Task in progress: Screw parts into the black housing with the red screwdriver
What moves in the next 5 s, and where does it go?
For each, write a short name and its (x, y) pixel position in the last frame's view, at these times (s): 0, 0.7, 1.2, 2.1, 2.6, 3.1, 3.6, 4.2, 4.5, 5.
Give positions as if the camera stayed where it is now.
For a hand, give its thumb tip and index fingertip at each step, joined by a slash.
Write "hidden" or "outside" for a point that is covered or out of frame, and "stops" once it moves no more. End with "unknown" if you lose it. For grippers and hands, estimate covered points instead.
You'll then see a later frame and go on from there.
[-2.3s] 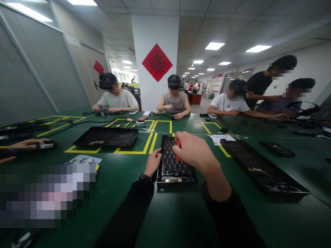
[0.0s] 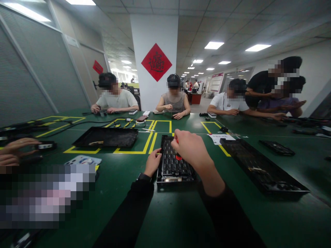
left hand: (161, 154)/(162, 149) (161, 154)/(162, 149) (161, 154)/(161, 149) (161, 154)/(162, 149) (161, 154)/(162, 148) (161, 153)/(162, 149) (161, 154)/(162, 149) (161, 153)/(162, 149) (161, 154)/(162, 149) (177, 168)/(179, 166)

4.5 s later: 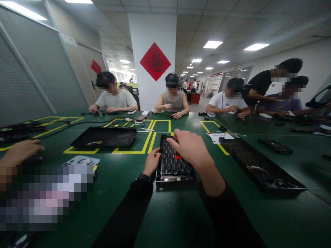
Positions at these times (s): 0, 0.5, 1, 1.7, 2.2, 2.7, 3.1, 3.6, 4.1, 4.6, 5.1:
left hand: (160, 153)/(161, 148) (176, 167)/(178, 165) (178, 168)/(179, 168) (177, 170)/(178, 171) stops
right hand: (173, 139)/(177, 139) (176, 141)/(177, 139) (174, 157)/(175, 150) (179, 160)/(176, 161) (177, 161)/(177, 160) (180, 160)/(176, 158) (179, 161)/(177, 159) (178, 161)/(177, 160) (180, 160)/(177, 158) (179, 161)/(178, 159) (178, 161)/(178, 160)

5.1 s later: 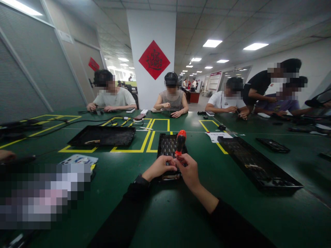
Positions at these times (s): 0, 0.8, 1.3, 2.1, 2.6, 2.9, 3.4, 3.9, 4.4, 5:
right hand: (177, 160)/(176, 159) (176, 160)/(175, 158) (178, 160)/(175, 160) (178, 161)/(175, 158) (178, 159)/(181, 152) (177, 156)/(178, 149) (178, 138)/(178, 137) (175, 135)/(178, 135) (172, 137)/(175, 135) (177, 136)/(175, 129)

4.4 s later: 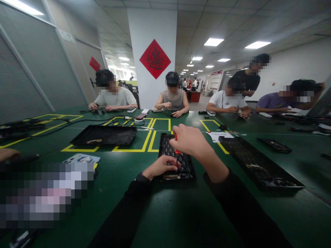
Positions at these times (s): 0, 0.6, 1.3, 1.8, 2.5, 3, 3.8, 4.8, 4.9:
red and black screwdriver: (178, 149) (180, 150) (186, 148) (189, 150) (192, 150) (190, 141) (197, 150) stops
left hand: (178, 170)/(180, 168) (180, 168)/(178, 167) (176, 170)/(178, 167) (176, 173)/(179, 167) (176, 174)/(180, 167) (161, 153)/(160, 147) (173, 162)/(173, 155) (172, 159)/(173, 158) (173, 159)/(174, 158)
right hand: (173, 137)/(177, 135) (178, 136)/(177, 129) (183, 154)/(182, 150) (187, 155)/(185, 151) (189, 155)/(188, 150) (185, 142)/(184, 142) (193, 148)/(190, 149) (197, 149)/(192, 150) (197, 149)/(192, 150)

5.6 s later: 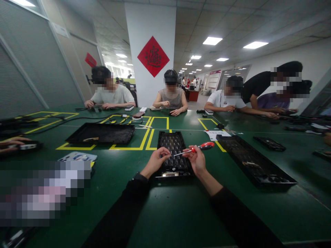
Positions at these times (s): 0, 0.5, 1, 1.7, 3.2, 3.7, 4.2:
red and black screwdriver: (197, 149) (196, 148) (197, 150) (196, 151) (183, 151) stops
left hand: (170, 155)/(170, 154) (170, 155)/(171, 153) (171, 153)/(175, 159) (175, 158)/(177, 170) (182, 167)/(182, 166) (182, 167)/(180, 166) (182, 167)/(183, 165)
right hand: (196, 146)/(191, 147) (196, 146)/(190, 147) (197, 148)/(193, 151) (193, 149)/(190, 152) (179, 138)/(185, 137) (180, 138)/(182, 137) (180, 138)/(182, 136)

